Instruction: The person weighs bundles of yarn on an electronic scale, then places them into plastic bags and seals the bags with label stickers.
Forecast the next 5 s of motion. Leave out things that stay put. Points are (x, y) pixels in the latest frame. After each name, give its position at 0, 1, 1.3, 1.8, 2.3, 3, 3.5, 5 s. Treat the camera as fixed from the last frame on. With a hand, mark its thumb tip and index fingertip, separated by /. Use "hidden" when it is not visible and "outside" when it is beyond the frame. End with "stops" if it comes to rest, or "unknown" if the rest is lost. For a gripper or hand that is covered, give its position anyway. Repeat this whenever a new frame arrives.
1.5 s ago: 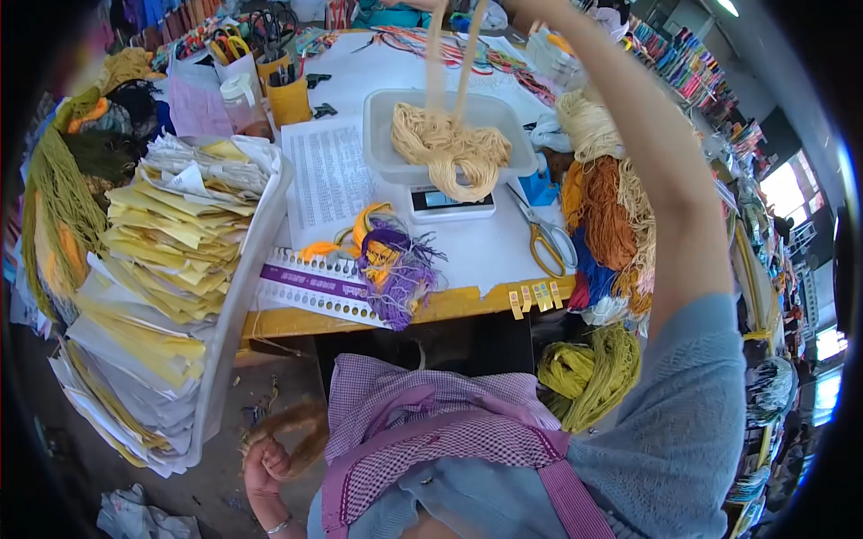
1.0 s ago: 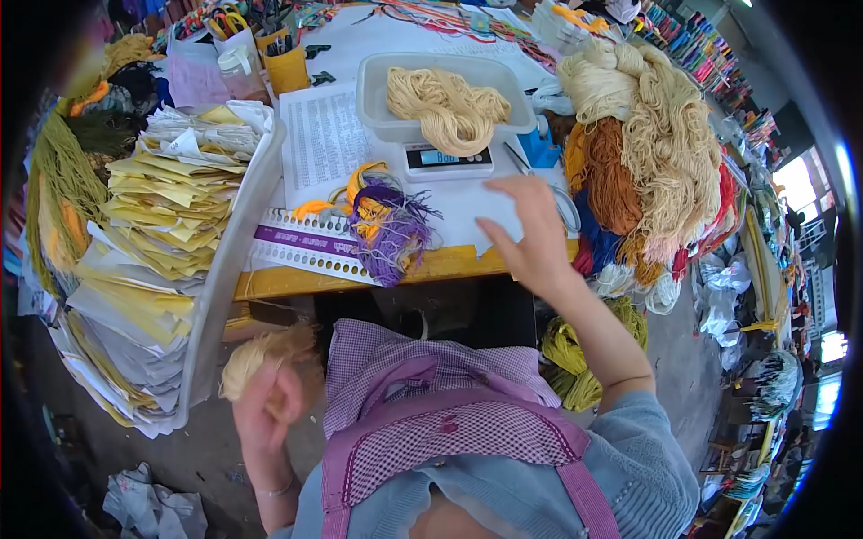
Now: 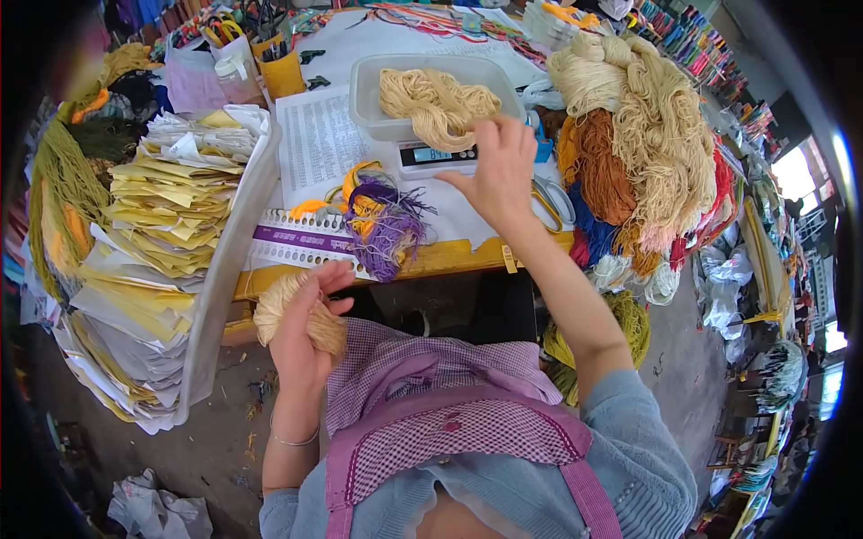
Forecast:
beige yarn skein: (438, 104) (624, 407) (452, 356) (455, 353) (442, 336) (416, 340) (428, 357) (403, 335)
beige yarn bundle: (297, 313) (231, 412) (370, 340) (399, 320) (376, 309) (349, 307) (349, 327) (315, 311)
yellow label sticker: hidden hidden hidden (552, 249) (490, 297) (434, 311) (441, 331) hidden
left hand: (308, 282)/(328, 264) (179, 403)/(163, 330) (472, 382)/(442, 244) (456, 341)/(457, 274) (451, 332)/(434, 237) (421, 319)/(422, 262) (427, 352)/(435, 338) (355, 298)/(351, 292)
right hand: (448, 169)/(471, 134) (445, 98)/(448, 98) (452, 361)/(444, 336) (554, 247)/(560, 251) (489, 308)/(491, 303) (441, 319)/(437, 296) (444, 331)/(436, 337) (536, 137)/(538, 143)

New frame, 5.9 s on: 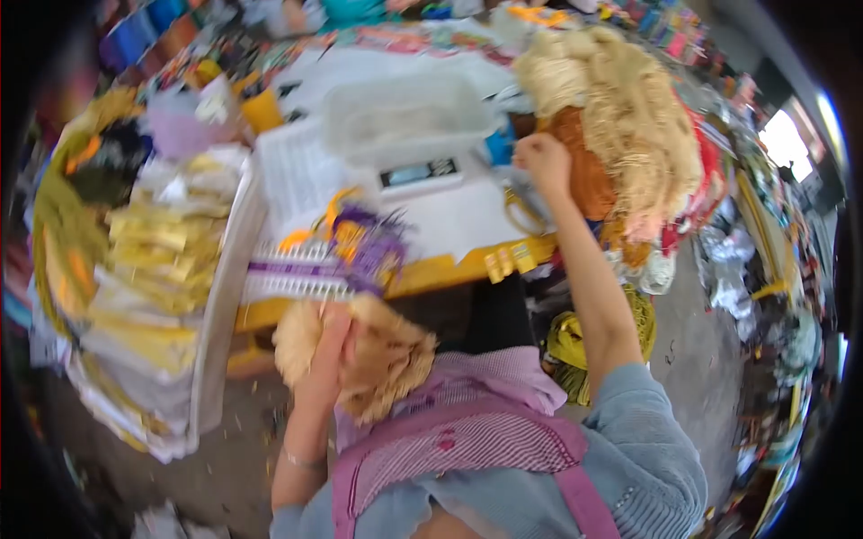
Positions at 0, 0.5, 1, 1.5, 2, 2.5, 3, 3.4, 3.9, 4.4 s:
beige yarn skein: (384, 353) (391, 352) (382, 348) (392, 342) (394, 400) (420, 406) (395, 394) stops
beige yarn bundle: (301, 344) (323, 343) (317, 350) (302, 372) (229, 432) (223, 464) (247, 383) (256, 361) (292, 333) (291, 328)
yellow label sticker: hidden (391, 282) (393, 296) (437, 315) (457, 379) (452, 389) (442, 381) stops
left hand: (345, 315)/(347, 326) (364, 308)/(368, 299) (368, 320)/(345, 272) (361, 380)/(325, 297) (288, 441)/(229, 361) (262, 483)/(223, 408) (205, 438)/(224, 294) (196, 367)/(246, 290) (264, 325)/(288, 308) (303, 319)/(302, 307)
right hand: (522, 146)/(518, 150) (386, 310)/(385, 303) (399, 328)/(384, 300) (423, 365)/(422, 345) (501, 426)/(490, 390) (590, 366)/(577, 333) (316, 408)/(289, 365) (301, 380)/(297, 356) (317, 342)/(312, 332) (321, 319)/(316, 316)

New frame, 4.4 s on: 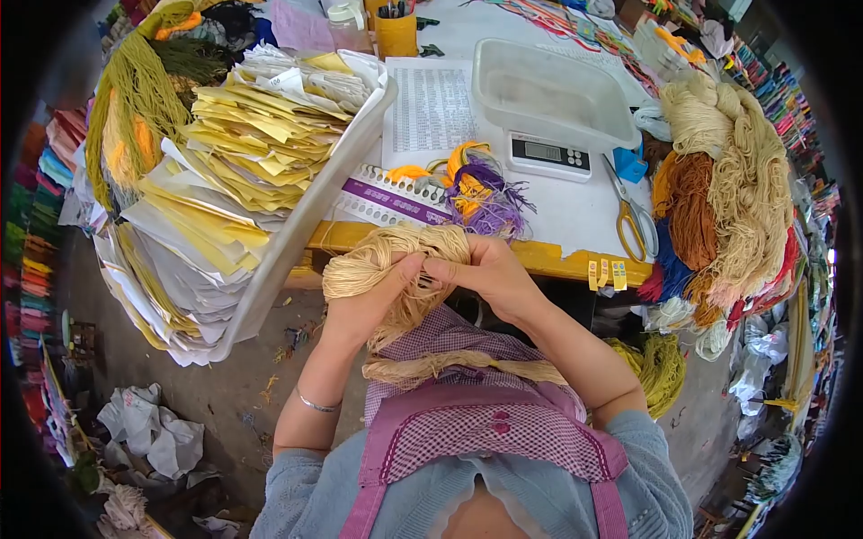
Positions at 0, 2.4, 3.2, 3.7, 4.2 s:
beige yarn bundle: (391, 265) hidden hidden (319, 350) (369, 327)

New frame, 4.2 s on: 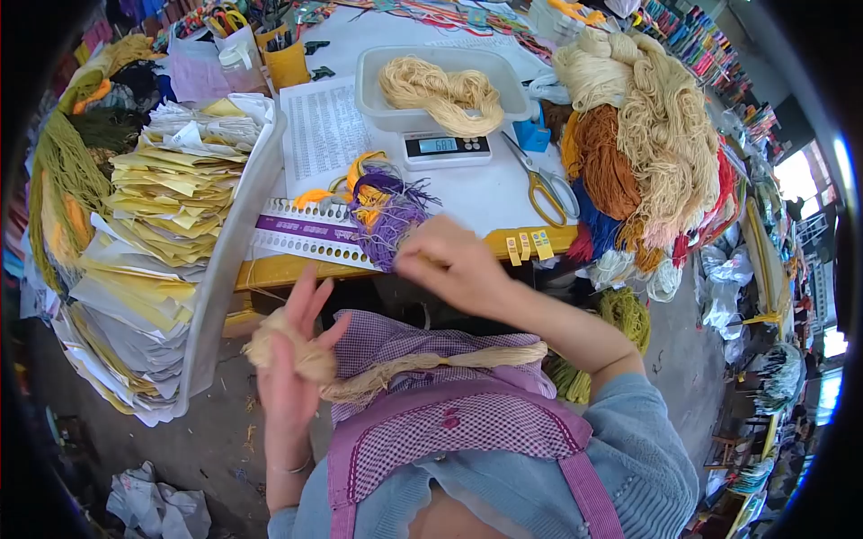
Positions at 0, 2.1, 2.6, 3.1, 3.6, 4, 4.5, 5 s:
beige yarn bundle: (290, 350) hidden hidden hidden (278, 383) (363, 314) (338, 282) (340, 279)

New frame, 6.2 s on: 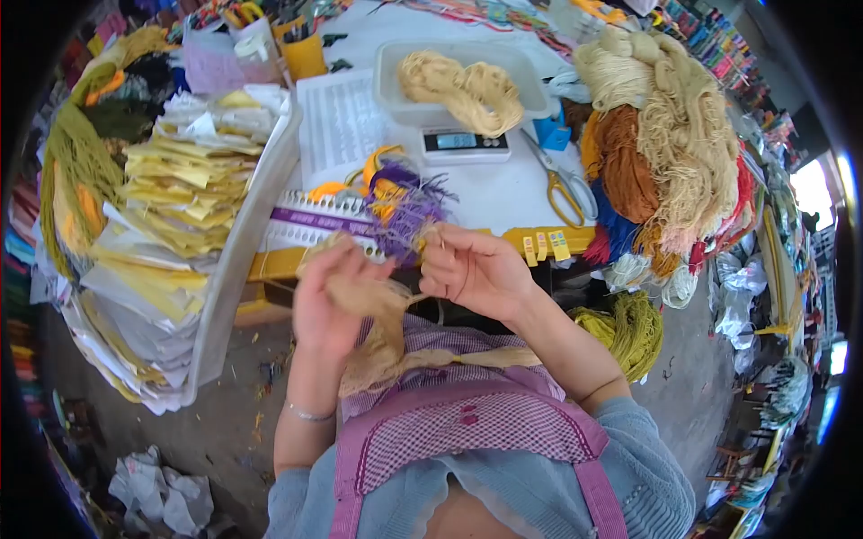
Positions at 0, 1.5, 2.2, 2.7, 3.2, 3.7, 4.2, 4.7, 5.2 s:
beige yarn bundle: (361, 294) (229, 457) (388, 317) (394, 307) (376, 303) (364, 303) (361, 301) (355, 317) (358, 289)
beige yarn skein: (461, 89) (416, 193) (437, 345) (433, 343) (427, 324) (412, 333) (420, 332) (427, 323) (423, 318)
yellow label sticker: (562, 244) hidden hidden (563, 245) (571, 225) (439, 289) (440, 320) (447, 298) (441, 267)
left hand: (337, 250)/(348, 244) (174, 488)/(172, 419) (461, 337)/(453, 264) (454, 320)/(448, 265) (438, 311)/(429, 243) (434, 316)/(435, 241) (429, 313)/(432, 283) (436, 317)/(435, 309) (416, 271)/(412, 260)
right hand: (449, 241)/(446, 243) (128, 78)/(248, 24) (561, 269)/(574, 256) (563, 247)/(573, 251) (574, 243)/(570, 237) (447, 299)/(453, 293) (451, 318)/(445, 319) (448, 306)/(444, 303) (475, 247)/(470, 230)

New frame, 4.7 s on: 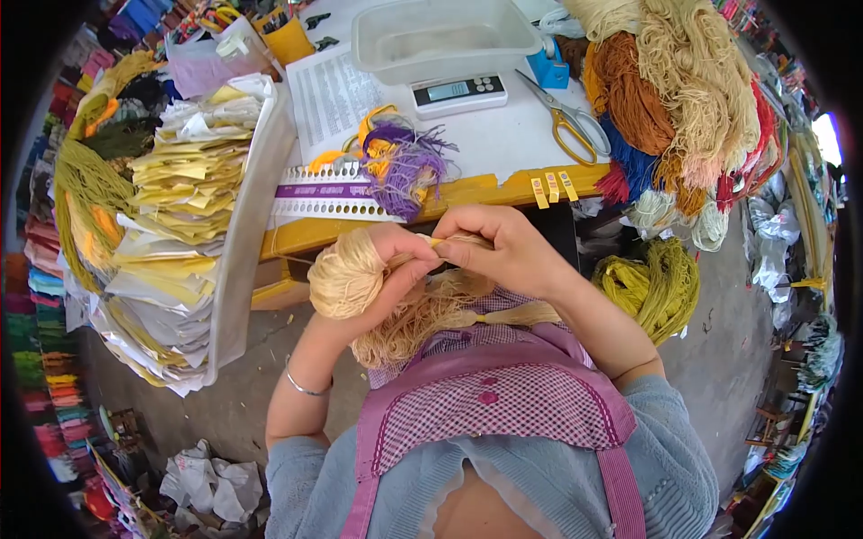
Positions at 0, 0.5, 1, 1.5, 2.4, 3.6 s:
beige yarn bundle: (345, 274) (351, 246) (329, 250) (312, 252) (308, 270) (226, 325)
beige yarn skein: (431, 276) (434, 268) (420, 275) (410, 274) (390, 272) (408, 320)
yellow label sticker: (436, 244) (428, 214) hidden hidden (382, 203) (527, 334)
left hand: (430, 266)/(428, 257) (408, 222)/(403, 211) (379, 227)/(374, 223) (357, 227)/(355, 224) (369, 223)/(342, 170) (265, 277)/(237, 236)
right hand: (441, 253)/(438, 251) (466, 189)/(458, 172) (552, 62)/(555, 69) (558, 69)/(557, 72) (426, 214)/(426, 213) (570, 359)/(552, 326)

